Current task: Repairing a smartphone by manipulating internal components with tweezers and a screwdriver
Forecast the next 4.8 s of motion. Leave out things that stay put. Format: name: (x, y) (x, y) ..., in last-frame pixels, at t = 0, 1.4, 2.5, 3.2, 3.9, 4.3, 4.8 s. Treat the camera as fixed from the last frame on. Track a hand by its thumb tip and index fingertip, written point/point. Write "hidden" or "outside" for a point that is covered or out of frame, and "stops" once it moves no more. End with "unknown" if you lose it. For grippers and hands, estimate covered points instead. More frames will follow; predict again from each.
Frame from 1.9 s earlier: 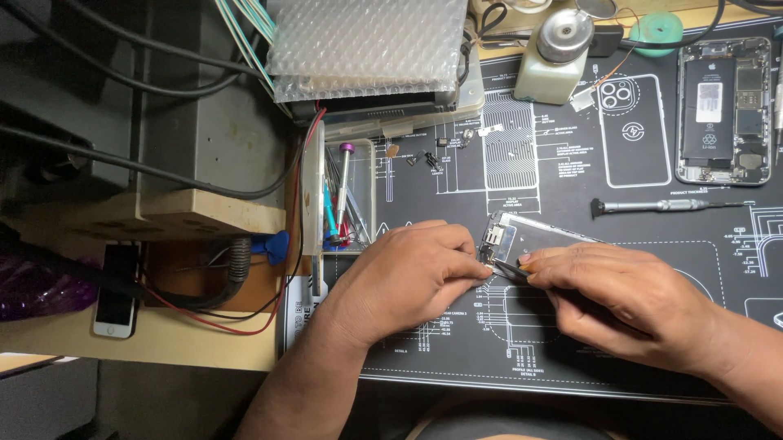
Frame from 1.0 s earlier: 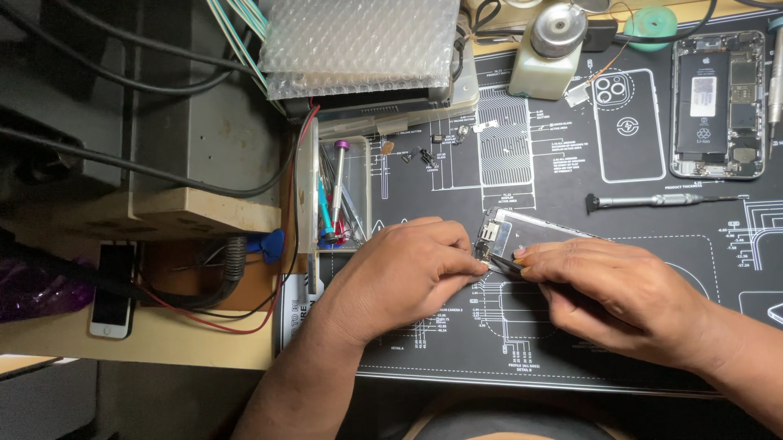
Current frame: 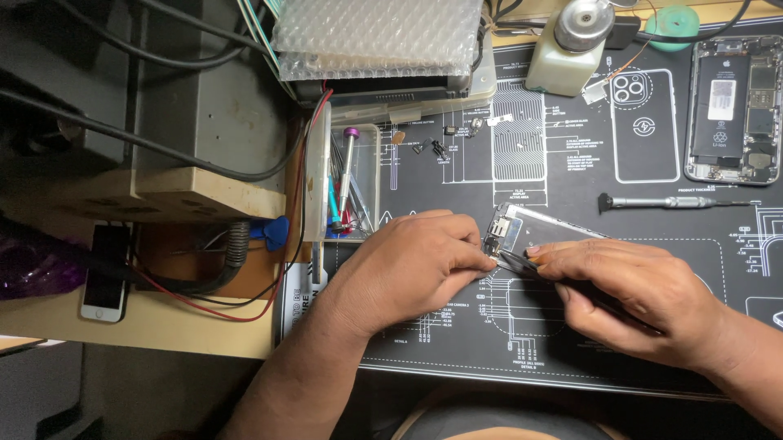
black tweezers: (580, 291) (579, 291) (578, 291) (578, 292) (577, 291) (572, 288) (562, 285)

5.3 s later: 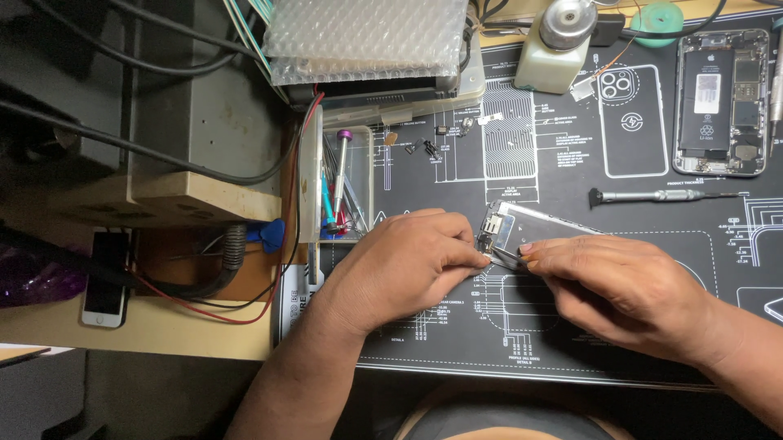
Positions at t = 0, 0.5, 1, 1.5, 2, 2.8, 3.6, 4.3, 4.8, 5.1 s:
black tweezers: (551, 279) (548, 278) (553, 280) (627, 262) (635, 229) (660, 218) (675, 207) (701, 215) (697, 218) (695, 219)
phone display assembly: (536, 236) (536, 234) (538, 237) (546, 248) (549, 252) (551, 251) (544, 252) (531, 246) stops
metal display backplate: (543, 233) (543, 232) (545, 235) (550, 249) (554, 253) (554, 251) (547, 253) (535, 246) stops
left hand: (475, 269)/(488, 267) (474, 268)/(486, 267) (475, 269)/(488, 268) (480, 274)/(482, 267) (524, 291)/(522, 182) (540, 292)/(524, 220) (535, 288)/(527, 216) (521, 285)/(507, 222) stops
right hand: (554, 286)/(535, 271) (553, 289)/(534, 271) (553, 291)/(534, 271) (592, 264)/(579, 230) (619, 242)/(607, 213) (644, 239)/(623, 207) (644, 232)/(645, 199) (670, 231)/(650, 218) (665, 236)/(641, 224) (663, 235)/(640, 223)

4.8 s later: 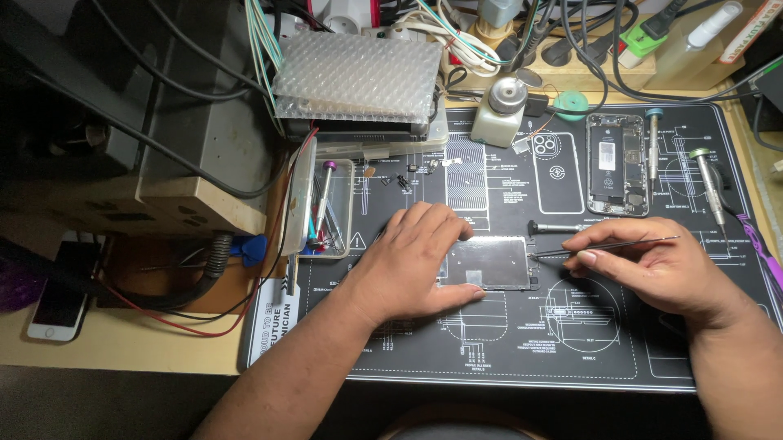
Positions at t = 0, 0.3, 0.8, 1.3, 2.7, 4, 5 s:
black tweezers: (607, 246) (605, 246) (605, 247) (623, 237) (564, 251) (622, 222) (459, 169)
phone display assembly: (486, 263) (486, 263) (487, 263) (480, 265) (486, 273) (493, 271) (492, 288)
metal display backplate: (488, 263) (488, 263) (489, 263) (482, 263) (493, 269) (546, 220) (411, 191)
left hand: (479, 296)/(466, 243) (478, 296)/(464, 243) (481, 301)/(470, 238) (475, 285)/(472, 241) (440, 307)/(439, 254) (463, 331)/(442, 271) (464, 327)/(453, 294)
right hand: (585, 259)/(569, 250) (584, 258)/(567, 249) (584, 258)/(567, 252) (607, 248)/(589, 237) (530, 278)/(509, 232) (581, 237)/(585, 194) (442, 192)/(440, 183)

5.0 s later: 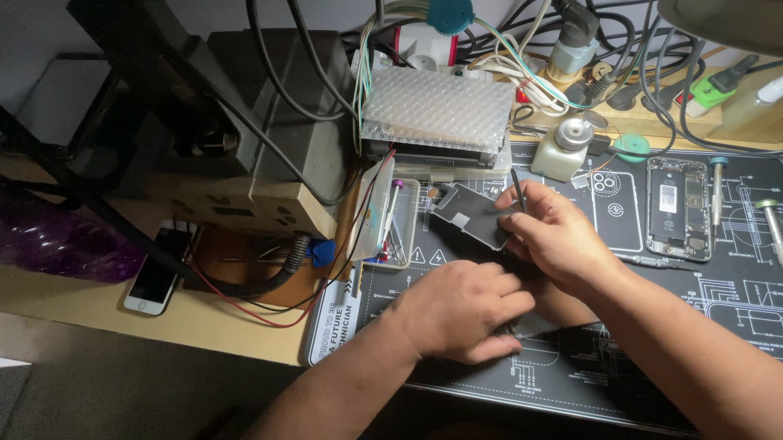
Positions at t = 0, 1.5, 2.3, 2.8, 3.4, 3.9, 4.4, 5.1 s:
black tweezers: (520, 198) (641, 232) (704, 238) (671, 219) (680, 222) (554, 301) (576, 291) (609, 276)
phone display assembly: (548, 312) (567, 299) (572, 291) (580, 298) (554, 326) (544, 312) (495, 265) (428, 230)
left hand: (517, 346)/(508, 313) (539, 319)/(521, 249) (511, 273)/(519, 242) (547, 322)/(552, 255) (520, 343)/(527, 302) (535, 288)/(510, 213) (474, 260)/(456, 213) (401, 221)/(399, 184)
right hand: (502, 218)/(501, 209) (620, 234)/(591, 241) (700, 223)/(653, 223) (660, 225)/(632, 232) (661, 226)/(630, 227) (543, 313)/(544, 320) (548, 303)/(560, 295) (600, 280)/(596, 278)

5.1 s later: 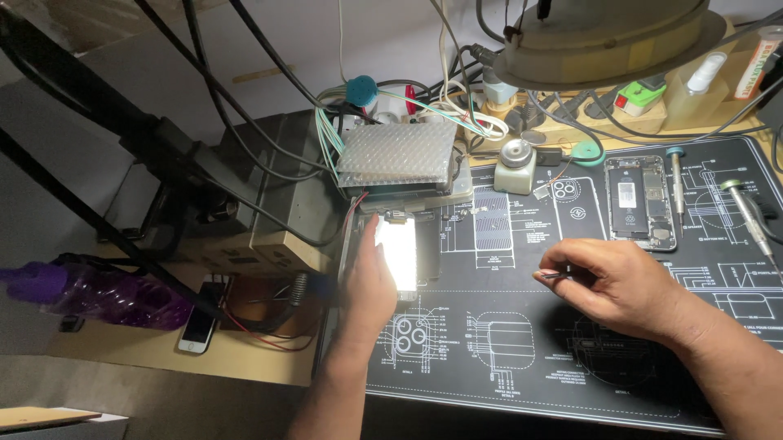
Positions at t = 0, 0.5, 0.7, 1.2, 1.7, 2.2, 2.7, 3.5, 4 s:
black tweezers: (558, 275) (550, 278) (552, 277) (605, 217) (652, 207) (705, 197) (766, 184) outside outside
open phone body with battery: (640, 203) (640, 203) (640, 203) (640, 203) (640, 199) (633, 191) (692, 213) (744, 221) (740, 217)
left hand: (376, 250)/(375, 219) (399, 256)/(390, 230) (422, 258)/(403, 221) (434, 276)/(418, 247) (488, 281)/(477, 289) (584, 254)/(581, 257) (610, 231)/(610, 232) (680, 223)/(664, 175) (757, 274)/(773, 221)
right hand: (549, 279)/(548, 278) (547, 282)/(546, 280) (546, 280)/(546, 279) (603, 226)/(604, 224) (649, 203)/(686, 223) (612, 221)/(671, 192) (704, 208)/(721, 207) (774, 220)/outside (779, 216)/(757, 211)

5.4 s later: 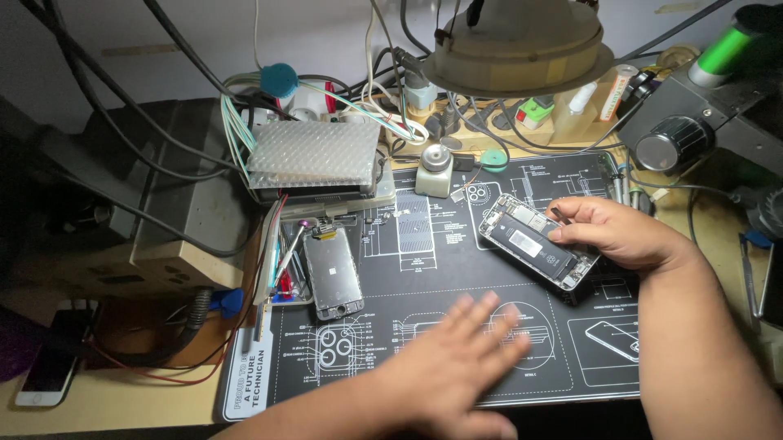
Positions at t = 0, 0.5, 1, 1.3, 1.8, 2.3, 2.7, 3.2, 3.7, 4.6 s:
black tweezers: (562, 218) (522, 246) (500, 230) (534, 199) (512, 224) (535, 240) stops
open phone body with battery: (538, 243) (497, 264) (478, 285) (478, 283) (459, 274) stops
silver screwdriver with black cap: (625, 189) (625, 189) (625, 189) (625, 189) (625, 189) (617, 186) (568, 187) (590, 205) (619, 197) (545, 214)
left hand: (505, 415)/(518, 346) (418, 222)/(425, 220) (462, 325)/(472, 247) (456, 319)/(464, 242) (440, 308)/(450, 237) (447, 313)/(451, 252) stops
right hand: (548, 237)/(542, 238) (511, 269)/(526, 260) (494, 251)/(484, 243) (527, 206)/(525, 217) (515, 233)/(510, 216) (611, 205)/(626, 215) (583, 200)/(596, 205) (592, 217)/(578, 218) (603, 207)/(581, 201) (518, 231)/(517, 199)

